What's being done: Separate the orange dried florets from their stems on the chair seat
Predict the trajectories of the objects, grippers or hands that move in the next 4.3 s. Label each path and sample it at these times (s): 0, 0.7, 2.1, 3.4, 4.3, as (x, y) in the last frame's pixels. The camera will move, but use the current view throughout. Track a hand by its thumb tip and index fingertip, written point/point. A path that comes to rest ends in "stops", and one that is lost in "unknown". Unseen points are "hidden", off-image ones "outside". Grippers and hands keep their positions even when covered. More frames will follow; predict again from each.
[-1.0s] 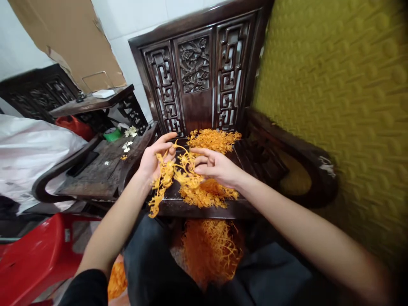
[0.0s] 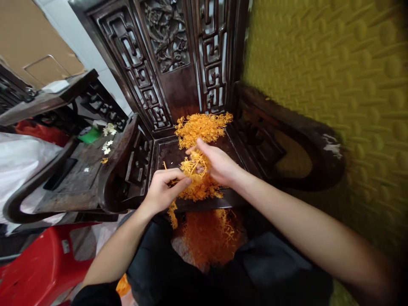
orange floret sprig: (188, 172) (180, 174) (181, 170) (152, 173) (155, 165)
left hand: (194, 182)/(188, 188) (178, 170)/(169, 181) (171, 167)/(173, 177) (131, 145)/(137, 157) (133, 145)/(140, 156)
right hand: (199, 136)/(187, 155) (194, 133)/(209, 148) (211, 119)/(219, 138) (177, 189)/(173, 185) (178, 152)/(177, 154)

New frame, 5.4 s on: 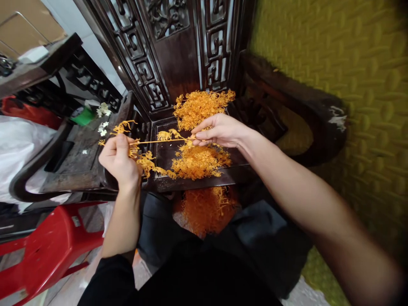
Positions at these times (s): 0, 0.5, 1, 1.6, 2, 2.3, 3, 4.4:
orange floret sprig: (148, 149) (138, 143) (153, 146) (158, 149) (157, 139) (151, 141) (155, 151) (174, 156)
left hand: (124, 131)/(134, 143) (104, 127)/(118, 140) (132, 128)/(141, 139) (140, 128)/(149, 134) (137, 129)/(146, 134) (131, 128)/(140, 134) (147, 131)/(153, 140) (174, 152)/(167, 152)
right hand: (193, 138)/(192, 133) (201, 139)/(197, 136) (176, 134)/(174, 133) (184, 155)/(174, 133) (191, 123)/(186, 121) (189, 139)/(189, 131) (208, 122)/(203, 124) (183, 133)/(187, 136)

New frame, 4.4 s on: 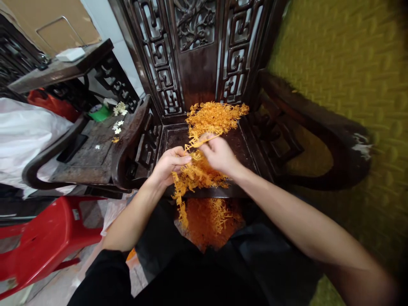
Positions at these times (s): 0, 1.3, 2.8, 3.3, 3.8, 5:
orange floret sprig: (188, 162) (184, 165) (175, 175) (165, 192) (165, 215) (183, 164)
left hand: (191, 158)/(182, 157) (188, 160)/(180, 161) (183, 167)/(173, 166) (183, 183)/(181, 182) (208, 199)/(205, 184) (185, 152)/(184, 154)
right hand: (199, 140)/(203, 144) (198, 142)/(207, 155) (190, 157)/(190, 156) (201, 147)/(198, 150) (208, 137)/(202, 138) (197, 154)/(195, 153)

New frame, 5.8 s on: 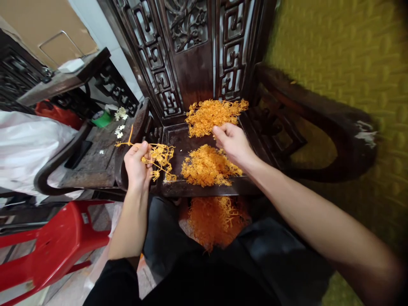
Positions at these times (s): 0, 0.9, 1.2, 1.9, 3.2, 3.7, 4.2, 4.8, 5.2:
orange floret sprig: (156, 156) (165, 155) (160, 155) (164, 158) (175, 156) (162, 142) (172, 140) (170, 139) (169, 142)
left hand: (152, 142)/(152, 150) (153, 138)/(154, 149) (141, 136)/(147, 146) (148, 137)/(154, 148) (170, 139)/(171, 151) (151, 119)/(155, 131) (163, 122)/(168, 133) (155, 118)/(162, 133) (147, 119)/(158, 135)
right hand: (208, 128)/(216, 139) (192, 145)/(205, 152) (199, 146)/(196, 149) (188, 148)/(185, 149) (188, 152)/(200, 162) (212, 138)/(216, 149) (198, 160)/(202, 160) (195, 141)/(201, 145) (186, 149)/(184, 152)

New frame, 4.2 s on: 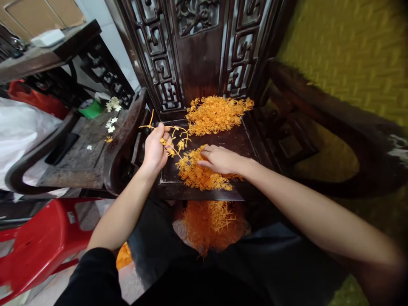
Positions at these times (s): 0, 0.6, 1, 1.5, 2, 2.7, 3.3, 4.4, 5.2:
orange floret sprig: (171, 139) (169, 139) (168, 143) (163, 140) (163, 143) (175, 137) (190, 137) (203, 141) (216, 238)
left hand: (162, 118)/(168, 131) (153, 113)/(160, 131) (143, 115)/(156, 134) (127, 112)/(142, 128) (132, 110)/(145, 127) (149, 113)/(158, 124) (190, 127)/(191, 133) (199, 141)/(202, 135) (212, 254)/(208, 245)
right hand: (198, 162)/(202, 161) (198, 142)/(204, 147) (189, 152)/(185, 155) (213, 144)/(207, 137) (179, 175)/(192, 187) (184, 157)/(188, 168) (195, 151)/(198, 164) (197, 151)/(201, 163) (204, 165)/(201, 152)

